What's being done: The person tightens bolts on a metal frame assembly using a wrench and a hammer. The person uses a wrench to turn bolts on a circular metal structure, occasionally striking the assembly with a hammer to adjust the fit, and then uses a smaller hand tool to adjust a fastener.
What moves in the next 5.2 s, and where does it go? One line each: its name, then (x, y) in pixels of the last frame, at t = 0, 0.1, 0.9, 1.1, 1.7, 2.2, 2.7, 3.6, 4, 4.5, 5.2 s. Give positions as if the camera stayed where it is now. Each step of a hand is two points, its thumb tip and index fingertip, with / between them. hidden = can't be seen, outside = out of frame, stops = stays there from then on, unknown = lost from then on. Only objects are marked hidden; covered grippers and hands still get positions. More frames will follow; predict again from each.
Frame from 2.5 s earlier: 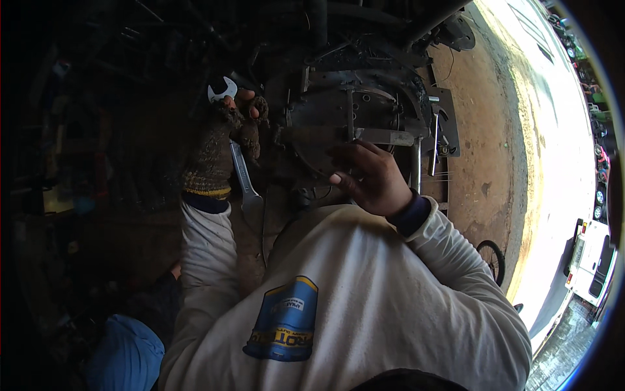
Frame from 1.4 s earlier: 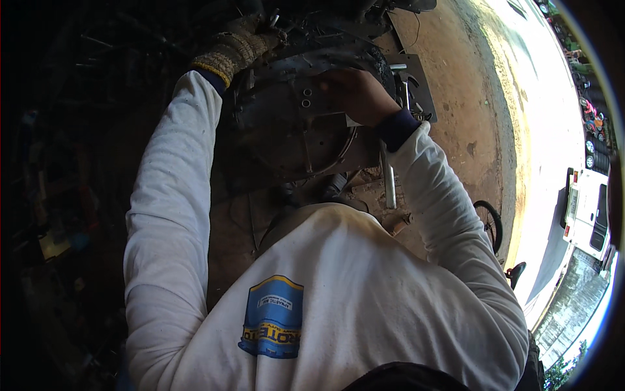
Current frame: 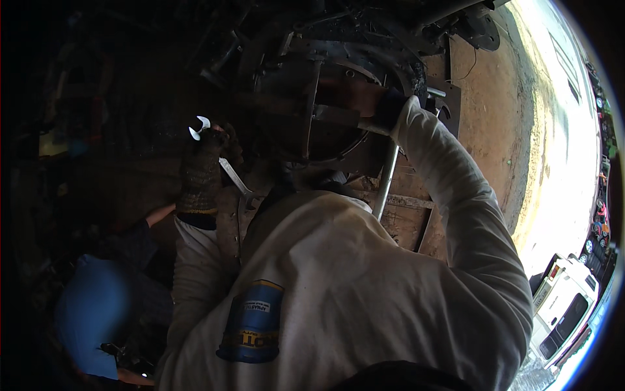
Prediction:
silver open-end wrench: (226, 165) (229, 166) (245, 160) (245, 161) (241, 164) (238, 172) (238, 168) (238, 167) (239, 167) (238, 170) (238, 173)
left hand: (210, 134)/(216, 130) (215, 135)/(220, 130) (243, 120)/(246, 124) (242, 121)/(246, 123) (235, 129)/(238, 129) (213, 143)/(228, 138) (209, 137)/(227, 131) (227, 140)/(226, 131) (232, 141)/(231, 133) (226, 143)/(226, 132) (232, 148)/(228, 136)
right hand: (326, 104)/(310, 98) (329, 88)/(311, 83) (322, 99)/(307, 90) (327, 115)/(308, 105) (319, 107)/(299, 94) (317, 115)/(300, 97) (317, 110)/(300, 87) (313, 121)/(293, 104) (312, 122)/(296, 110) (313, 115)/(297, 104) (346, 103)/(329, 104)

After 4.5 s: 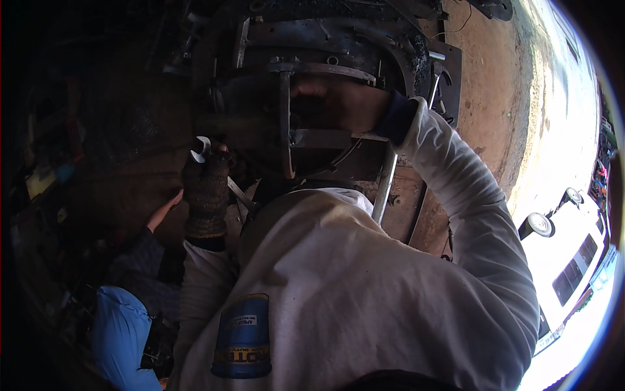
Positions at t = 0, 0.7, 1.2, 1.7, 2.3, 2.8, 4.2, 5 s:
left hand: (209, 156)/(207, 143) (216, 156)/(210, 144) (207, 157)/(204, 146) (208, 161)/(206, 148) (198, 158)/(201, 147) (202, 163)/(203, 151) (185, 170)/(204, 152) (186, 170)/(200, 156)
right hand: (299, 124)/(279, 112) (338, 113)/(318, 108) (328, 51)/(318, 41) (318, 61)/(309, 56) (353, 111)/(333, 89) (291, 117)/(274, 104) (287, 98)/(284, 93) (279, 96)/(281, 94)

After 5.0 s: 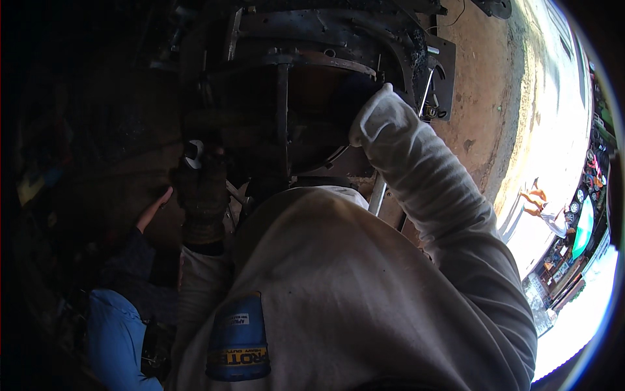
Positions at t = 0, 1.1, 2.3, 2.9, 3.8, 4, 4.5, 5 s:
silver open-end wrench: (226, 183) (217, 167) (214, 172) (219, 171) (219, 169) (222, 170) (222, 166) (215, 173)
left hand: (176, 165)/(191, 150) (227, 164)/(209, 147) (226, 174)/(210, 152) (234, 171)/(216, 149) (236, 170)/(217, 148) (229, 166)/(214, 146) (240, 167)/(228, 146) (225, 167)/(209, 153)
right hand: (275, 88)/(277, 86) (324, 110)/(299, 104) (314, 118)/(294, 105) (321, 115)/(303, 99) (319, 116)/(302, 86) (321, 103)/(298, 76) (315, 107)/(300, 101) (314, 129)/(294, 112)

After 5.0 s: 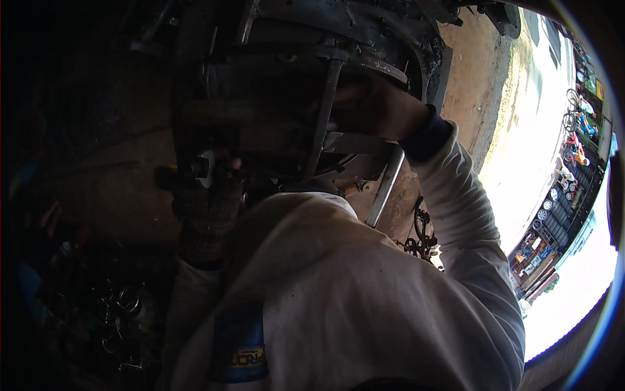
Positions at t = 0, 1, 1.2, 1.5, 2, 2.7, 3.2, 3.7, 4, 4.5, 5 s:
silver open-end wrench: (206, 174) (206, 170) (206, 169) (205, 168) (203, 170) (198, 168) (196, 170) (201, 169) (201, 169) (199, 170) (194, 171)
left hand: (217, 167)/(197, 151) (228, 161)/(200, 149) (204, 157)/(202, 149) (216, 157)/(200, 148) (213, 159)/(198, 152) (209, 161)/(194, 150) (200, 165)/(181, 154) (177, 167)/(188, 156) (195, 172)/(222, 150) (222, 168)/(209, 146) (201, 167)/(183, 152)
right hand: (329, 129)/(308, 110) (329, 120)/(301, 80) (327, 121)/(298, 80) (326, 120)/(299, 91) (321, 118)/(299, 103) (322, 121)/(303, 105) (322, 119)/(301, 102) (319, 120)/(299, 105) (323, 123)/(303, 110) stops

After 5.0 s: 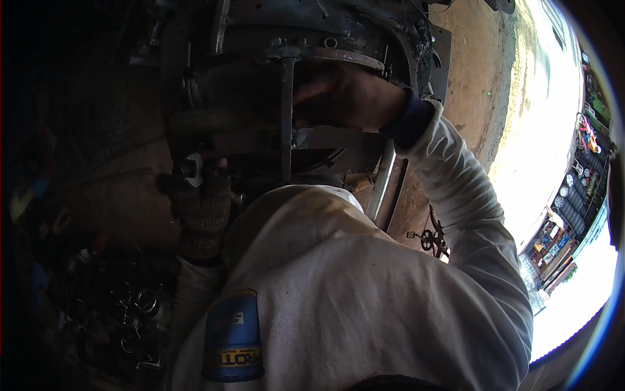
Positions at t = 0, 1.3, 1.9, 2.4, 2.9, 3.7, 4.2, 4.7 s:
silver open-end wrench: (195, 176) (195, 175) (194, 175) (194, 176) (200, 177) (211, 187) (213, 188) (213, 183)
left hand: (201, 172)/(184, 159) (199, 170)/(183, 159) (215, 176)/(196, 157) (193, 176)/(178, 154) (179, 185)/(194, 152) (172, 181)/(192, 156) (185, 185)/(200, 155) (191, 184)/(200, 159)
right hand: (303, 127)/(282, 112) (299, 116)/(274, 101) (296, 127)/(279, 113) (297, 120)/(276, 108) (306, 123)/(285, 100) (324, 130)/(306, 116) (322, 134)/(302, 116) (324, 130)/(302, 111)

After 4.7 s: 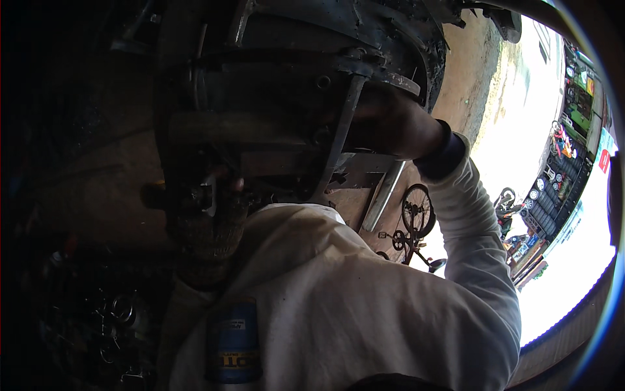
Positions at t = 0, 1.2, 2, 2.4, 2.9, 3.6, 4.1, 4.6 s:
silver open-end wrench: (209, 197) (217, 180) (276, 258) (332, 231) (463, 144) (319, 16) (269, 39) (234, 46)
left hand: (183, 200)/(192, 169) (203, 158)/(193, 143) (138, 306)/(129, 284) (211, 291)/(239, 257) (289, 218)/(283, 195) (237, 170)/(229, 161) (228, 174)/(219, 164) (231, 170)/(219, 153)
right hand: (341, 148)/(320, 125) outside (342, 263)/(330, 212) (393, 223)/(411, 154) (493, 148)/(476, 132) outside outside/(270, 24) (211, 11)/(219, 33)

